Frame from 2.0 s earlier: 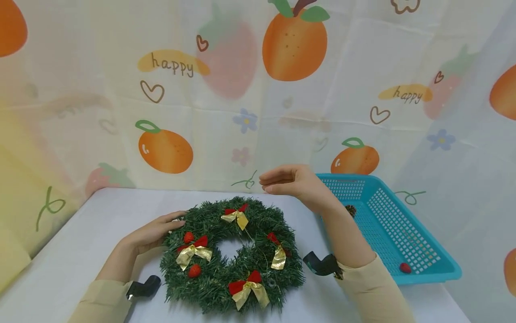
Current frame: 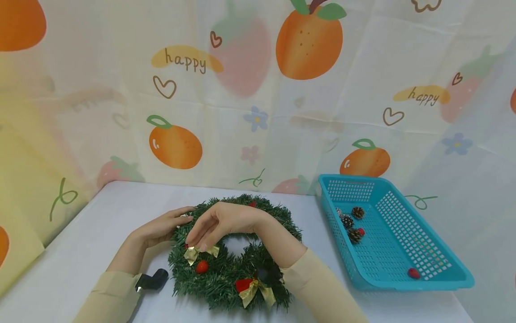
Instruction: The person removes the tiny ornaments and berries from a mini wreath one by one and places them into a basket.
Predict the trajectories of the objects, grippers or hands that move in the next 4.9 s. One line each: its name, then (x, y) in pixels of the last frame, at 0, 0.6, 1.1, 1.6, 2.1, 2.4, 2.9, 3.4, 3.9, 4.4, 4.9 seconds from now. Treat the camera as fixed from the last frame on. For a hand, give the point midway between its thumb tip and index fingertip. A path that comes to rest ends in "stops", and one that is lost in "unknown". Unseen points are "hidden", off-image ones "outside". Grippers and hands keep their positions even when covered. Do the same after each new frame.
small red berry ornament: (202, 266) (202, 266) (202, 266) (204, 266) (202, 266) (202, 262) (205, 250) (212, 236) (231, 217) (255, 198) (278, 189)
right hand: (192, 244) (192, 259) (193, 260) (198, 265) (195, 265) (195, 261) (197, 251) (205, 236) (224, 216) (249, 198) (272, 189)

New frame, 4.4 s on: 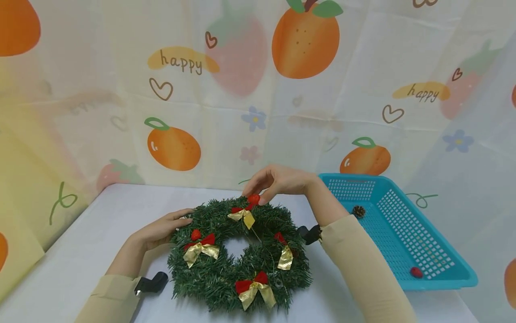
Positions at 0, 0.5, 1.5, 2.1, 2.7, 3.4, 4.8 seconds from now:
small red berry ornament: (253, 199) (277, 191) (337, 186) (353, 196) (373, 196) (391, 244) (391, 244)
right hand: (247, 199) (270, 189) (330, 185) (346, 193) (366, 192) (369, 195) (355, 177)

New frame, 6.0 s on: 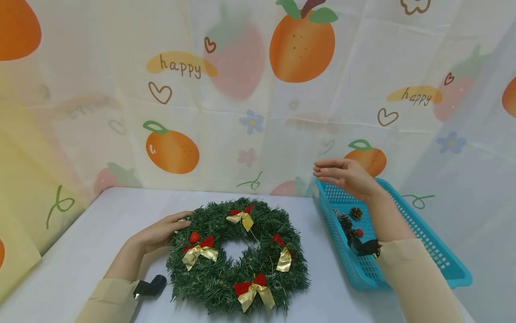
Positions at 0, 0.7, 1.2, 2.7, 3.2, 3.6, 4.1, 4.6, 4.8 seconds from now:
right hand: (314, 168) (279, 177) (250, 192) (196, 209) (188, 219) (187, 227) (188, 232) stops

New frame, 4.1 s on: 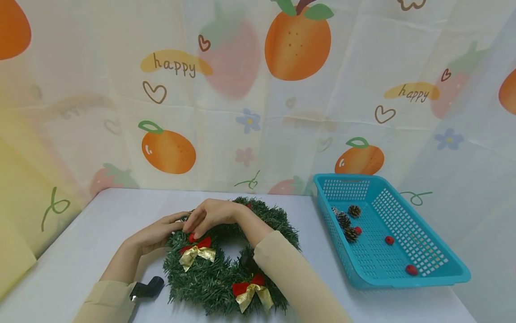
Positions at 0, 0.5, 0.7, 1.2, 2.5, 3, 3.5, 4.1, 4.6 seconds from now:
small red berry ornament: (192, 238) (192, 237) (193, 237) (194, 233) (216, 205) (230, 199) (250, 194) (278, 191) (302, 187)
right hand: (185, 233) (186, 234) (185, 233) (186, 228) (209, 201) (224, 195) (245, 189) (272, 186) (297, 182)

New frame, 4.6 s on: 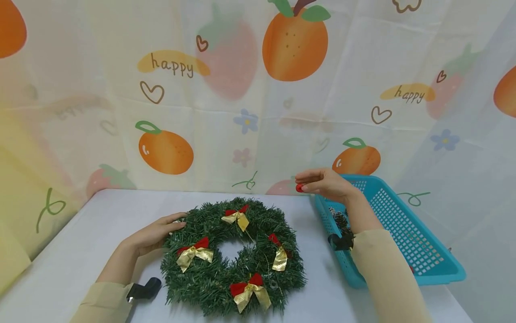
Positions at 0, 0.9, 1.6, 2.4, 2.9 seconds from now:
small red berry ornament: (300, 188) (341, 194) (361, 201) (349, 227) (349, 227)
right hand: (294, 182) (334, 190) (353, 196) (361, 197) unknown

